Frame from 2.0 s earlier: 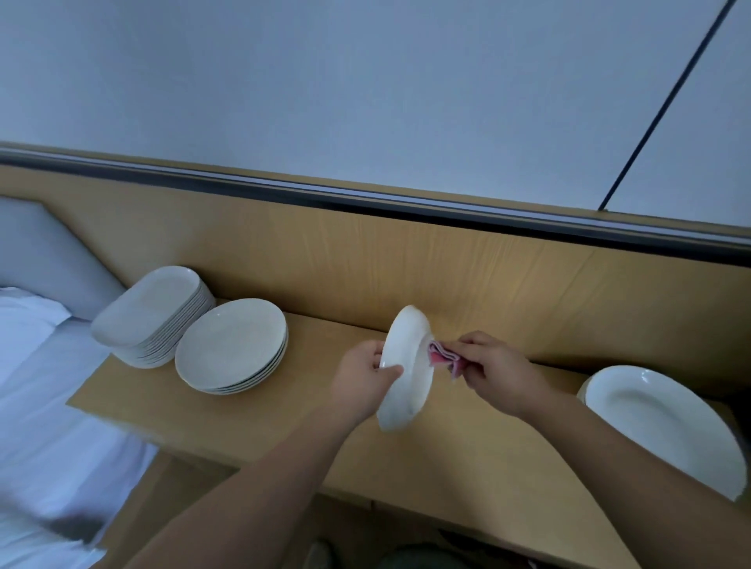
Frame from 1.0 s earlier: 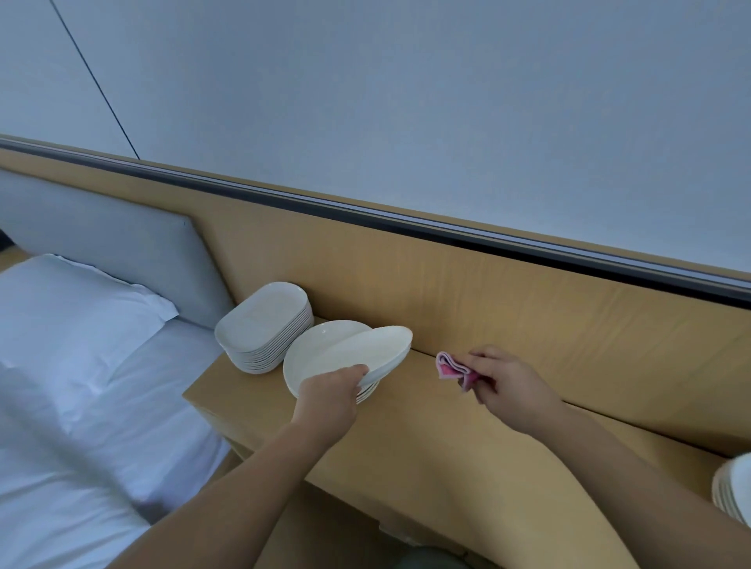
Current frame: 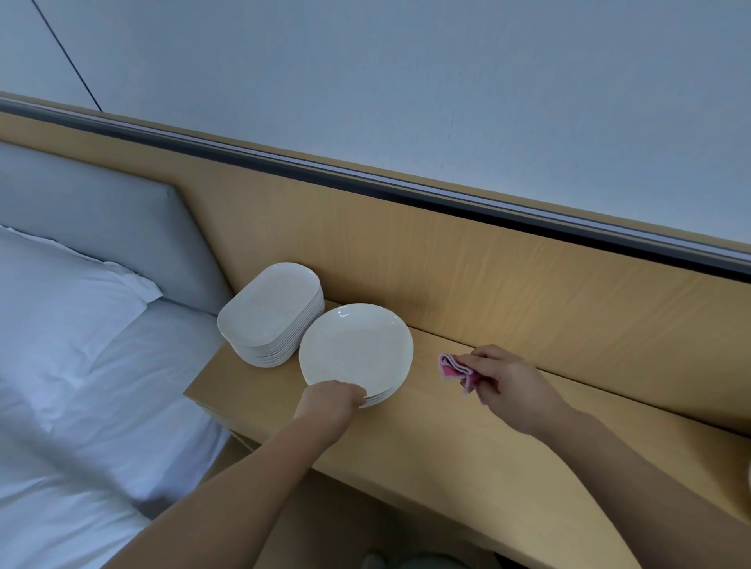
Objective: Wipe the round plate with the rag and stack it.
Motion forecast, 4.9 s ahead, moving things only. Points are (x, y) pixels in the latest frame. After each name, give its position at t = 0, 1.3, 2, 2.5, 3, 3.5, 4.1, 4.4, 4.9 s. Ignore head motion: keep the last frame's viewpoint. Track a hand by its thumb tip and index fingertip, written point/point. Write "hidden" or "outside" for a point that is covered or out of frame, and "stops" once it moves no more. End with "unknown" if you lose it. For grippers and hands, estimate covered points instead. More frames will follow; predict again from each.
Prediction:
pink rag: (458, 371) outside outside outside outside (709, 415) (606, 404) (554, 390) (517, 400)
round white plate: outside outside outside outside outside (670, 449) (603, 426) (612, 421) (592, 409)
left hand: (354, 397)/(349, 406) outside outside outside (707, 428)/(706, 431) (513, 414)/(504, 417) (490, 420)/(480, 413) (499, 445)/(487, 402) (492, 447)/(481, 397)
right hand: (486, 382)/(454, 363) outside outside outside outside (740, 444)/(703, 404) (634, 423)/(598, 391) (575, 400)/(548, 380) (513, 426)/(508, 389)

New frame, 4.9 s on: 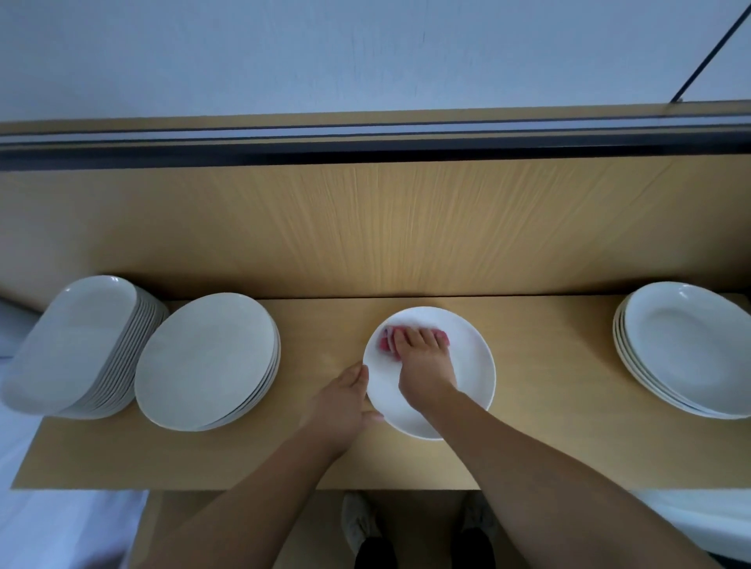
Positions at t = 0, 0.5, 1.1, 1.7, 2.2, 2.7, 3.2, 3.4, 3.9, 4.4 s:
pink rag: (405, 340) (401, 401) (429, 359) (421, 336) (451, 397) (444, 434) (523, 365) (529, 366) (541, 358) (542, 317)
round white plate: (429, 372) (429, 374) (429, 376) (426, 374) (427, 375) (429, 377) (437, 375) (436, 375) (443, 373) (514, 359)
left hand: (385, 403)/(367, 353) (389, 404)/(368, 357) (391, 410)/(385, 370) (393, 413)/(383, 390) (392, 413)/(381, 397) (395, 412)/(385, 399) (471, 421)/(452, 393) (449, 417)/(443, 376) (449, 419)/(453, 385) (467, 351)/(452, 342)
right hand: (406, 369)/(395, 332) (410, 417)/(393, 408) (453, 358)/(427, 363) (439, 348)/(412, 341) (468, 410)/(453, 400) (473, 431)/(460, 438) (542, 377)/(536, 382) (546, 378)/(540, 383) (558, 368)/(545, 371) (561, 326)/(540, 325)

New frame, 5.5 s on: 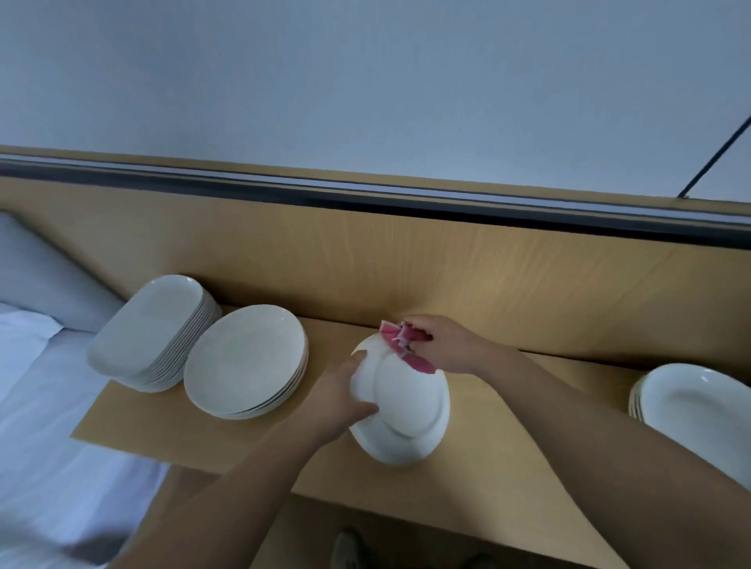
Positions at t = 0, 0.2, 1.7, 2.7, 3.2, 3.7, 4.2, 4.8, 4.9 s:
pink rag: (406, 344) (390, 351) (444, 390) (461, 419) (424, 426) (404, 375) (440, 399) (464, 384) (470, 383)
round white plate: (400, 399) (400, 405) (396, 413) (404, 402) (409, 404) (412, 404) (418, 403) (421, 392) (427, 390)
left hand: (381, 402)/(362, 346) (377, 406)/(356, 355) (371, 424)/(358, 376) (379, 419)/(373, 388) (384, 421)/(376, 391) (389, 418)/(382, 391) (391, 417)/(387, 388) (404, 398)/(390, 381) (418, 398)/(402, 378)
right hand: (414, 343)/(407, 348) (396, 338)/(399, 345) (440, 388)/(430, 376) (456, 399)/(455, 426) (446, 451)/(427, 420) (412, 379)/(395, 367) (440, 409)/(429, 391) (470, 384)/(454, 370) (478, 383)/(458, 371)

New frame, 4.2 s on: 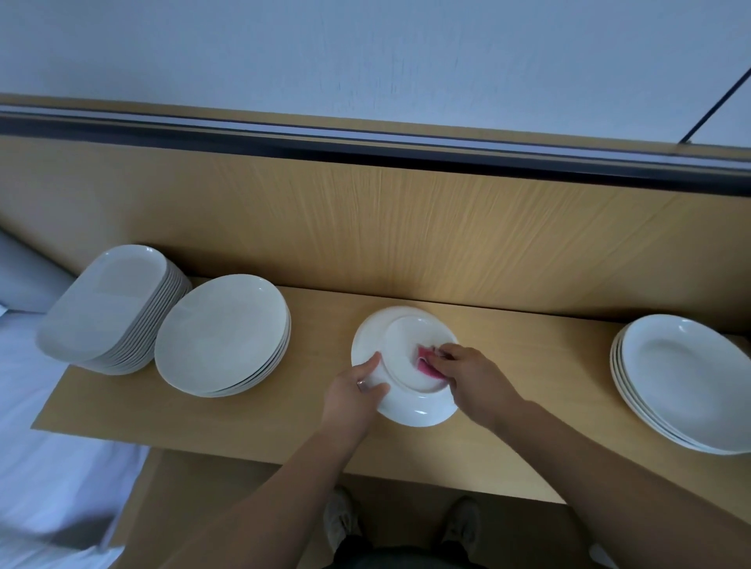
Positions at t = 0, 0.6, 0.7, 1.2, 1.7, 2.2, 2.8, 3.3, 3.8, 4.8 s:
pink rag: (432, 361) (457, 346) (464, 345) (499, 330) (448, 324) (372, 320) (343, 327) (389, 336) (625, 391) outside
round white plate: (407, 366) (408, 354) (413, 351) (405, 315) (320, 293) (253, 316) (239, 322) (222, 329) stops
round white plate: (692, 382) (692, 382) (692, 382) (692, 382) (692, 382) (692, 382) (692, 382) (692, 382) (692, 382) (709, 377)
left hand: (384, 383)/(378, 353) (397, 364)/(381, 347) (413, 363)/(395, 343) (441, 350)/(426, 323) (336, 351)/(337, 322) (238, 371)/(253, 339) (225, 381)/(247, 351) (288, 346)/(289, 350) (531, 349)/(524, 342) (629, 339)/(621, 329)
right hand: (432, 372)/(420, 354) (465, 345)/(447, 333) (472, 344)/(452, 333) (524, 334)/(489, 315) (474, 324)/(441, 308) (398, 321)/(363, 308) (367, 329)/(336, 318) (413, 341)/(383, 326) (655, 411)/(625, 371) outside

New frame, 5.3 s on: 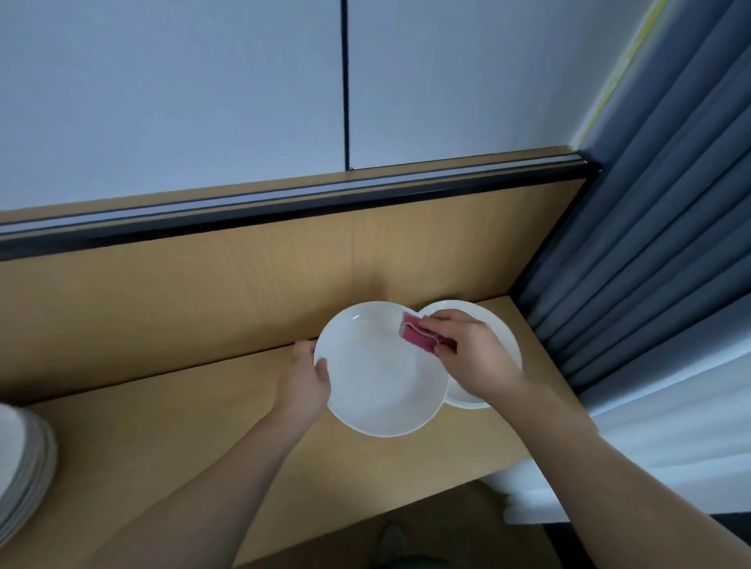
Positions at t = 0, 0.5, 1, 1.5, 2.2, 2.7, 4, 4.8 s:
pink rag: (421, 334) (235, 394) (217, 405) (200, 418) (227, 515) (199, 439) (238, 506) (313, 428)
round white plate: (381, 368) (226, 449) (220, 455) (212, 457) (212, 457) (216, 453) (221, 447) (223, 449)
left hand: (320, 355)/(321, 350) (165, 451)/(158, 439) (172, 464)/(160, 448) (174, 502)/(166, 458) (169, 509)/(160, 449) (178, 512)/(185, 474) (182, 504)/(183, 493) (263, 495)/(267, 455)
right hand: (444, 344)/(416, 322) (261, 394)/(229, 379) (235, 398)/(211, 393) (214, 450)/(203, 402) (239, 508)/(230, 519) (224, 430)/(199, 447) (246, 503)/(241, 503) (312, 440)/(307, 425)

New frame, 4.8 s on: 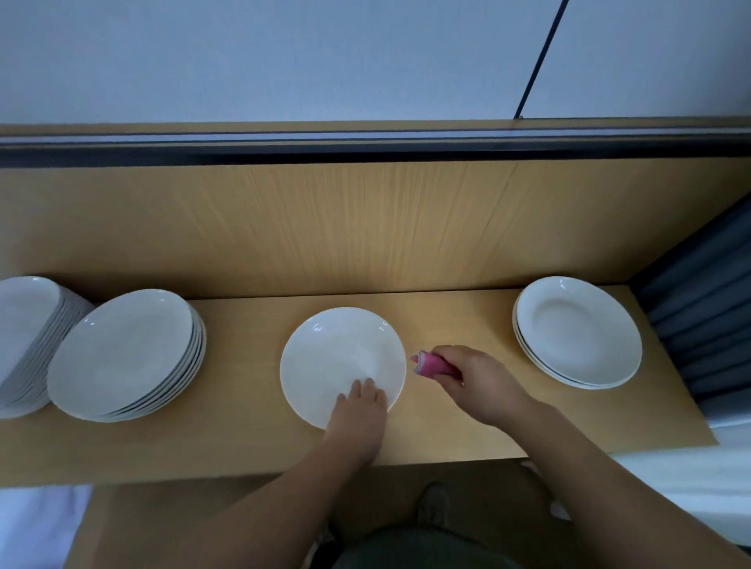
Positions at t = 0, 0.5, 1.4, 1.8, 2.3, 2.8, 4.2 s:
pink rag: (433, 365) (446, 330) (433, 295) (340, 292) (330, 313) (359, 325) (380, 330)
round white plate: (343, 367) (344, 345) (374, 353) (336, 361) (330, 365) (329, 373) (344, 366)
left hand: (371, 414)/(375, 383) (361, 364)/(368, 350) (351, 314)/(352, 319) (322, 374)/(316, 325) (313, 376)/(305, 331) (318, 389)/(300, 334) (314, 366)/(295, 352)
right hand: (432, 375)/(427, 362) (446, 337)/(441, 332) (437, 304)/(426, 291) (345, 293)/(334, 284) (351, 313)/(318, 299) (360, 323)/(351, 327) (387, 334)/(369, 323)

